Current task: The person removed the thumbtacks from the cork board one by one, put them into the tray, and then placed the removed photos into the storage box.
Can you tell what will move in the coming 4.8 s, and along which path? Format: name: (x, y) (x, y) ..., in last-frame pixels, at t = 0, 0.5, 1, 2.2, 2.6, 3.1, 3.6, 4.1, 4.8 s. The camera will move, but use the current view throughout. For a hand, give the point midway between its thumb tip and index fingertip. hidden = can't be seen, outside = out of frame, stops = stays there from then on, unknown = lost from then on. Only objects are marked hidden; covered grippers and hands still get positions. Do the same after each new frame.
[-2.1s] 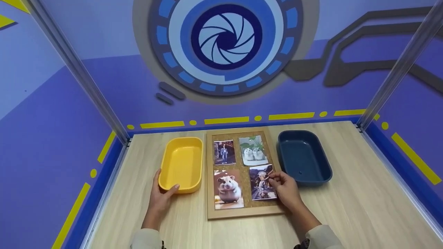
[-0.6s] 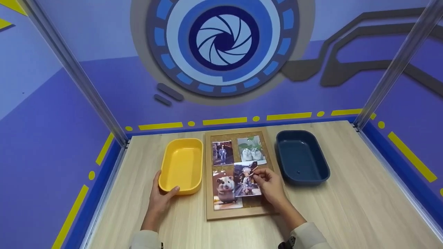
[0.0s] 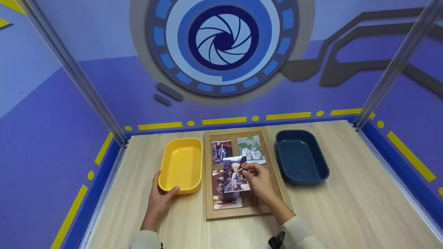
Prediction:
photo of a white-haired figure: (236, 174) (224, 171) (221, 171) (199, 162) (192, 165) (190, 167) (188, 170) (187, 169) (184, 172)
right hand: (245, 173) (233, 170) (230, 169) (208, 161) (201, 163) (198, 166) (194, 168) stops

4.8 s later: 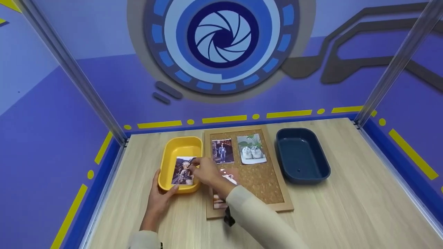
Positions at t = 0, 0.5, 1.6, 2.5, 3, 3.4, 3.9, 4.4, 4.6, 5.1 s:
right hand: (194, 167) (202, 162) (237, 179) (241, 179) (242, 178) (241, 179) (240, 180) (237, 181) stops

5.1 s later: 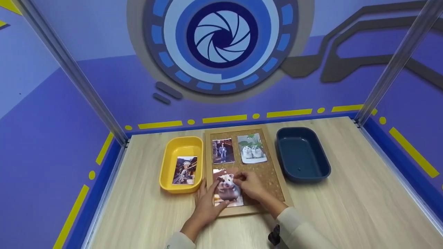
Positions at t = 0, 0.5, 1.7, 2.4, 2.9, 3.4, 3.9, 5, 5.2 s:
right hand: (236, 183) (233, 181) (229, 177) stops

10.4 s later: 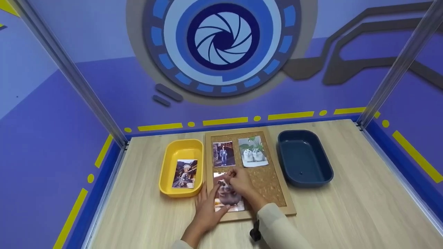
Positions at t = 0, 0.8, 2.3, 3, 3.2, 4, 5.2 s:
small metal thumbtack: (228, 173) (236, 167) (303, 160) (303, 164) (302, 167) hidden hidden
right hand: (229, 180) (236, 175) (307, 162) (306, 166) (306, 169) (308, 170) (305, 166)

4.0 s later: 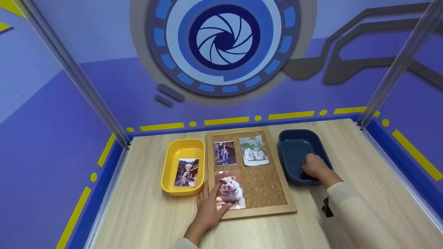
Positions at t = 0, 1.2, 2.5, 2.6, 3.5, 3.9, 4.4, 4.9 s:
right hand: (308, 168) (305, 165) (271, 178) (267, 180) (243, 181) stops

